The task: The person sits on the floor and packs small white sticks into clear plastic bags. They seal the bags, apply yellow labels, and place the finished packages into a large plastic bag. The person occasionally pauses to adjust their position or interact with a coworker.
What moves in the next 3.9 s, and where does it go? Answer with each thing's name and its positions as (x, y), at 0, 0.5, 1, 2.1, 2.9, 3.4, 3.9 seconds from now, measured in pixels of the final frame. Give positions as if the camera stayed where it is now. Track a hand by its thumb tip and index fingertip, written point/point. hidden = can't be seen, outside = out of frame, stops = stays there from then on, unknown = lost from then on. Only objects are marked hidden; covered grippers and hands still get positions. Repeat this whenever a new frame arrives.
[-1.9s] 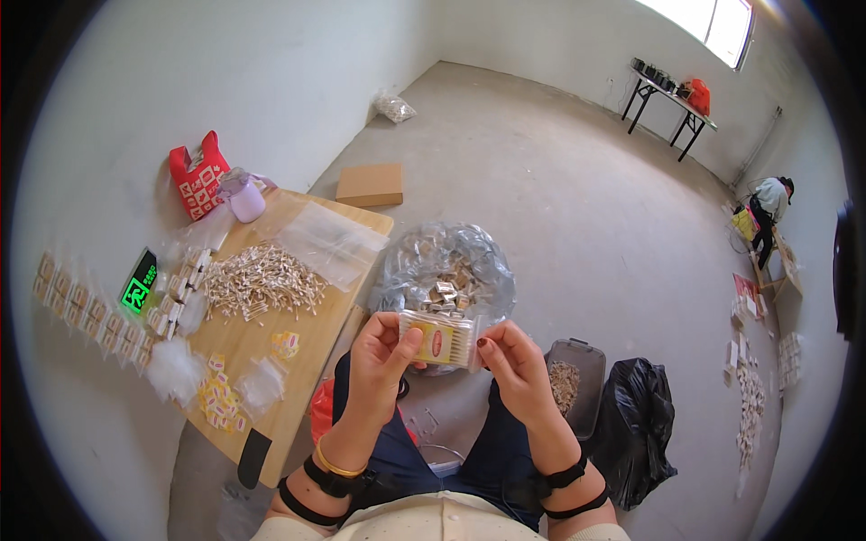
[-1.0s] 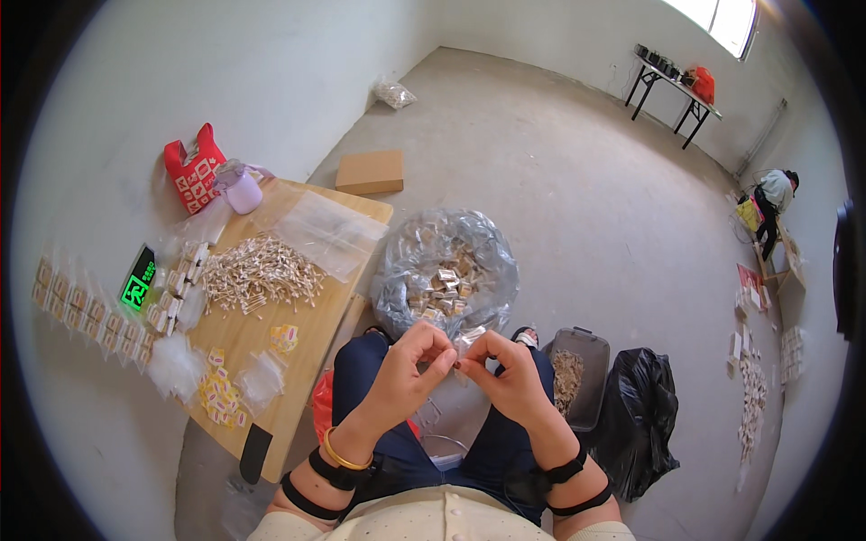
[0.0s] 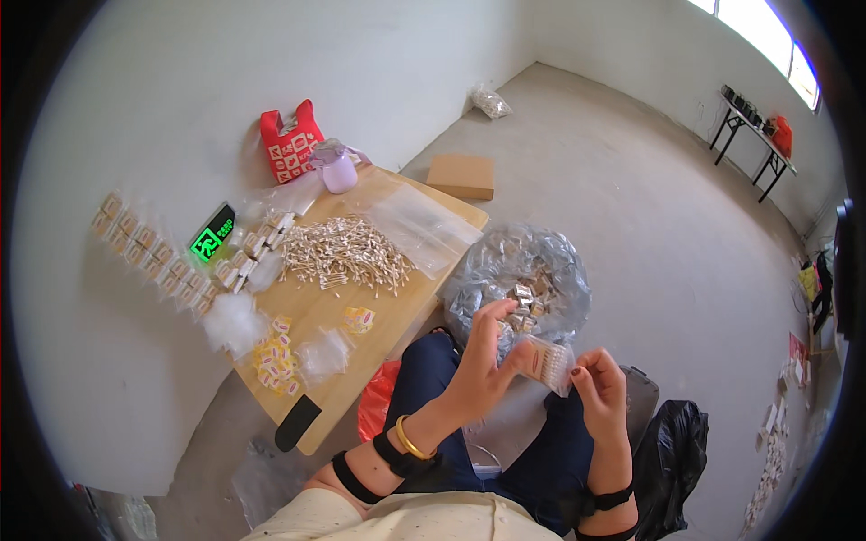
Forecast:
small clear plastic bag: (545, 364) (545, 355) (541, 356) (574, 356) (586, 353) (584, 356) (575, 339)
bundle of cotton swabs: (543, 361) (546, 355) (542, 356) (578, 358) (602, 358) (603, 361) (619, 363)
yellow paper label: (533, 358) (542, 357) (537, 357) (578, 358) (602, 358) (604, 363) (620, 364)
left hand: (530, 348)/(522, 317) (527, 337)/(523, 341) (522, 333)/(540, 331) (568, 330)/(569, 319) (585, 335)/(575, 324) (580, 338)/(570, 334) (565, 318)/(554, 314)
right hand: (576, 368)/(578, 372) (580, 342)/(562, 342) (580, 341)/(563, 341) (611, 343)/(587, 343) (635, 343)/(615, 348) (634, 347)/(614, 352) (647, 351)/(630, 356)

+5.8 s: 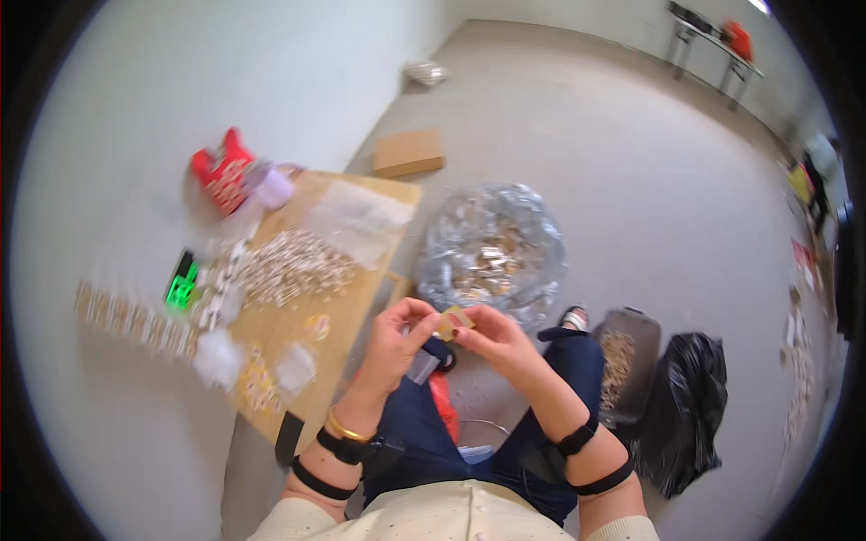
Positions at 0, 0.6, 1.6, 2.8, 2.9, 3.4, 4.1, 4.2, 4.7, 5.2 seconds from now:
small clear plastic bag: (421, 364) (280, 383) hidden hidden hidden hidden hidden hidden hidden hidden
yellow paper label: (451, 323) (323, 328) hidden hidden hidden hidden hidden hidden hidden hidden
small clear plastic bag: hidden hidden hidden hidden hidden (492, 280) (485, 234) (492, 238) (510, 241) (511, 240)
bundle of cotton swabs: hidden hidden hidden hidden hidden (491, 280) (484, 234) (492, 238) (510, 241) (511, 240)
small clear plastic bag: hidden hidden hidden hidden hidden (493, 296) (485, 257) (488, 260) (504, 247) (504, 255)
bundle of cotton swabs: hidden hidden hidden hidden hidden (493, 296) (484, 256) (488, 260) hidden hidden
left hand: (433, 317)/(432, 317) (267, 385)/(261, 373) (273, 321)/(267, 309) (438, 244)/(443, 245) (439, 244)/(443, 245) (450, 240)/(454, 241) (480, 231)/(485, 238) (493, 239)/(488, 243) (512, 241)/(508, 225) (512, 248)/(508, 233)
right hand: (460, 332)/(452, 324) (325, 336)/(331, 336) (470, 274)/(468, 279) (495, 331)/(499, 327) (492, 327)/(497, 321) (498, 289)/(500, 292) (503, 233)/(503, 236) (506, 233)/(506, 233) (520, 246)/(515, 235) (521, 243)/(515, 230)

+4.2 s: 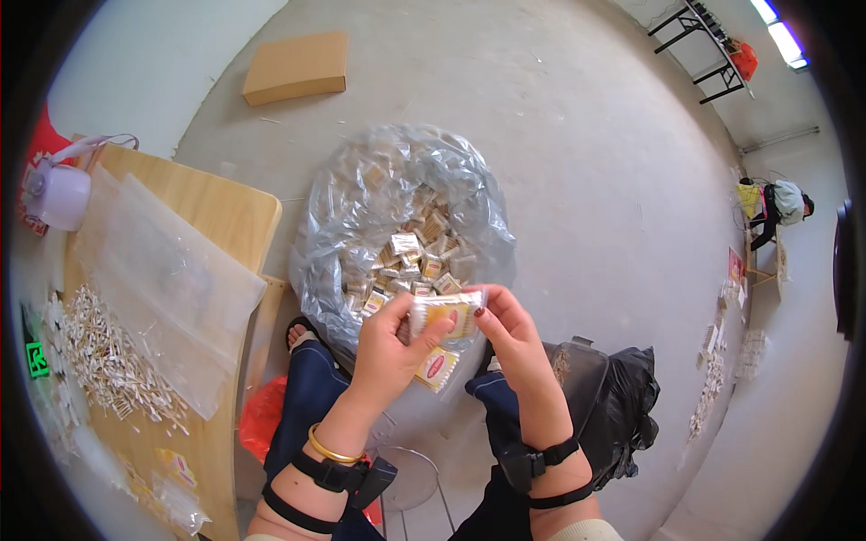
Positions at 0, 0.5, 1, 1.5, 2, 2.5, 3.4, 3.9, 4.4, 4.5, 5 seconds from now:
small clear plastic bag: (445, 314) (481, 333) (485, 334) (495, 338) (454, 297) (450, 297) (464, 314) (465, 309) (478, 317) stops
bundle of cotton swabs: (444, 314) (481, 333) (485, 334) (495, 338) (451, 296) (448, 296) (464, 314) (460, 308) (479, 317) stops
yellow paper label: (442, 318) hidden hidden hidden (453, 299) (444, 294) (452, 304) (456, 310) (482, 319) stops
small clear plastic bag: (436, 367) (477, 368) (470, 369) (477, 372) (446, 361) (435, 355) (445, 373) (438, 382) (464, 391) (466, 391) (466, 370)
bundle of cotton swabs: (436, 367) hidden hidden hidden (445, 360) (434, 354) (445, 372) (437, 378) (464, 387) (466, 387) (466, 369)
yellow paper label: (436, 367) hidden hidden hidden (441, 364) (430, 355) (445, 377) (434, 389) (462, 394) stops
left hand: (448, 324)/(434, 318) (489, 345)/(492, 319) (482, 346)/(483, 320) (490, 352)/(491, 325) (440, 296)/(439, 287) (424, 287)/(418, 279) (458, 315)/(452, 314) (436, 291)/(450, 309) (454, 304)/(466, 325) (456, 305)/(473, 327) (459, 299)/(460, 307)
right hand: (476, 313)/(472, 301) (493, 329)/(487, 303) (503, 342)/(496, 314) (509, 351)/(503, 325) (479, 334)/(474, 313) (481, 319)/(482, 316) (485, 327)/(493, 325) (516, 299)/(501, 299) (519, 292)/(505, 297) (521, 293)/(506, 300) (522, 292)/(495, 304)

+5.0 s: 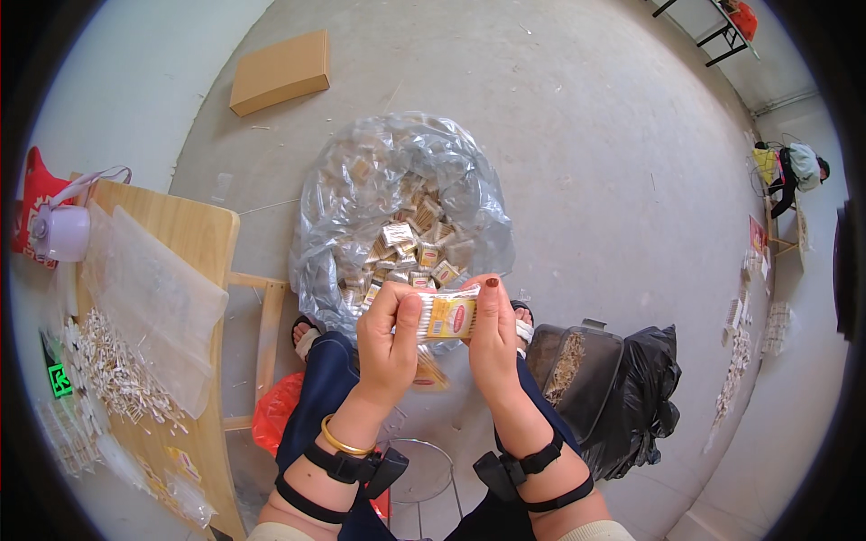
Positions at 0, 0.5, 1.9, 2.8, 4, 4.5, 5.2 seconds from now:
small clear plastic bag: (438, 314) (438, 312) (417, 307) (378, 316) hidden (191, 483) outside
yellow paper label: (452, 316) (459, 316) (464, 309) (454, 306) (190, 453) (195, 443) (174, 492)
small clear plastic bag: (429, 371) (432, 380) (418, 380) (391, 390) (233, 525) (226, 502) outside
bundle of cotton swabs: (429, 369) (431, 378) (418, 379) (391, 388) (230, 523) (223, 500) outside
yellow paper label: (428, 391) (427, 384) (414, 385) (385, 395) hidden (224, 501) outside
left hand: (415, 296)/(423, 303) (424, 297)/(427, 302) (442, 314)/(415, 312) (412, 317)/(390, 305) (192, 489)/(183, 476) (189, 476)/(192, 470) (175, 540)/(176, 524)
right hand: (492, 283)/(465, 297) (498, 278)/(467, 293) (502, 272)/(480, 287) (487, 269)/(466, 286) (602, 421)/(587, 412) (616, 389)/(596, 380) outside/(210, 535)

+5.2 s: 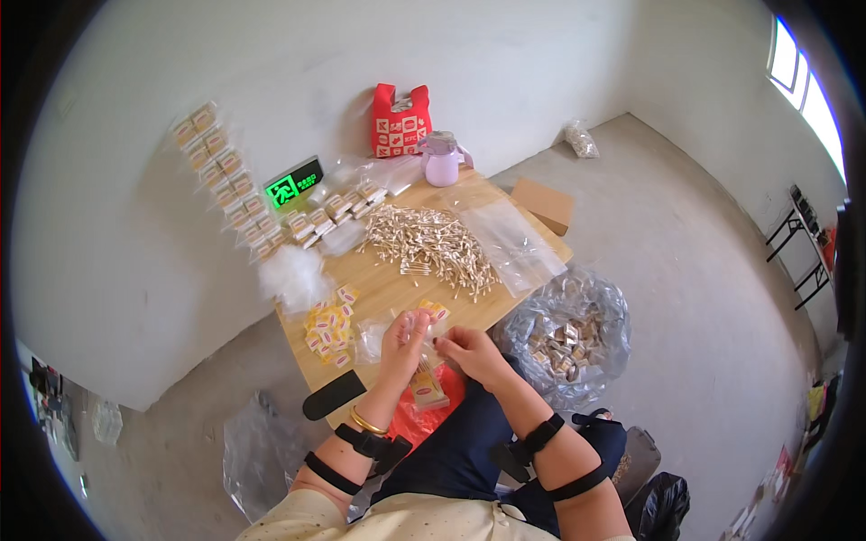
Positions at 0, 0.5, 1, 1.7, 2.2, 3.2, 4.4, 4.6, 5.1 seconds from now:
small clear plastic bag: (422, 338) (391, 342) (374, 338) hidden hidden hidden hidden hidden hidden
small clear plastic bag: (428, 388) (361, 388) (323, 376) (260, 399) (237, 433) (228, 446) (284, 405) (295, 403) (310, 388)
bundle of cotton swabs: (426, 388) (371, 392) (341, 386) hidden hidden (287, 393) (325, 376) (329, 374) (343, 362)
yellow paper label: (425, 390) (370, 395) (339, 386) hidden hidden (285, 395) (328, 374) (332, 373) (350, 360)
left hand: (420, 318)/(425, 317) (368, 342)/(373, 349) (306, 349)/(315, 353) (309, 377)/(307, 381) (284, 394)/(292, 391) (254, 397)/(285, 388) (285, 369)/(319, 360) (299, 365)/(314, 351) (300, 346)/(314, 335)
right hand: (439, 340)/(438, 345) (418, 347)/(417, 351) (379, 366)/(384, 362) (324, 383)/(328, 382) (299, 402)/(303, 395) (309, 386)/(309, 384) (330, 342)/(339, 357) (340, 338)/(346, 355) (358, 325)/(353, 343)

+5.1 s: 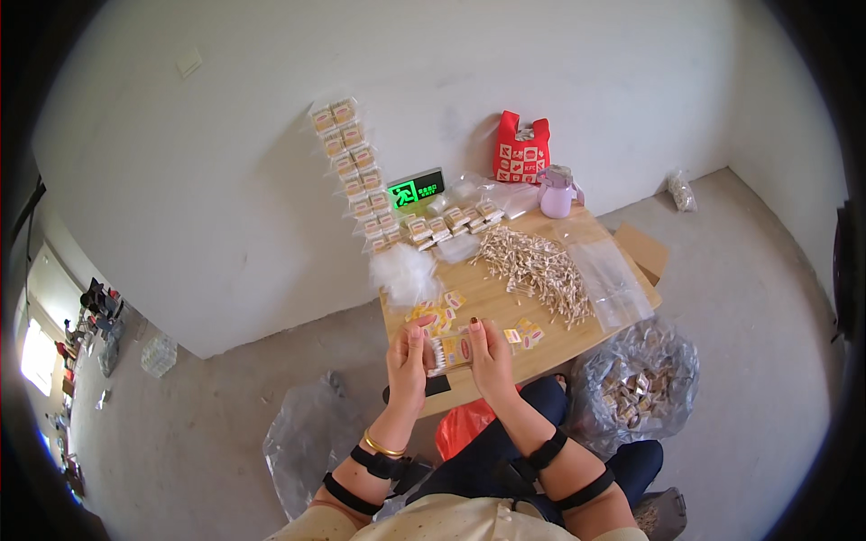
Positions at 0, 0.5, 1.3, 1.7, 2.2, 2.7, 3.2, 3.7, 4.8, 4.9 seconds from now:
small clear plastic bag: (445, 352) (441, 352) (470, 340) (479, 346) stops
bundle of cotton swabs: (452, 350) (457, 350) (542, 341) (538, 342) (510, 326) (498, 339) (630, 374) (648, 384) (601, 315) (603, 316)
yellow paper label: (459, 350) (462, 349) (544, 342) (526, 336) (502, 327) (511, 330) (518, 334) hidden hidden hidden
left hand: (417, 327)/(431, 321) (414, 333)/(414, 330) (457, 337)/(445, 330) (492, 372)/(479, 343) (500, 325)/(489, 313) (492, 327)/(486, 332) (519, 334)/(515, 330) (478, 333)/(469, 316) (194, 381)/(205, 378) (193, 382)/(204, 378)
right hand: (476, 320)/(465, 336) (476, 323)/(466, 343) (563, 324)/(550, 335) (556, 331)/(548, 331) (522, 309)/(517, 319) (509, 318)/(503, 330) (648, 360)/(637, 367) (666, 378)/(655, 380) (602, 318)/(605, 305) (602, 318)/(605, 305)

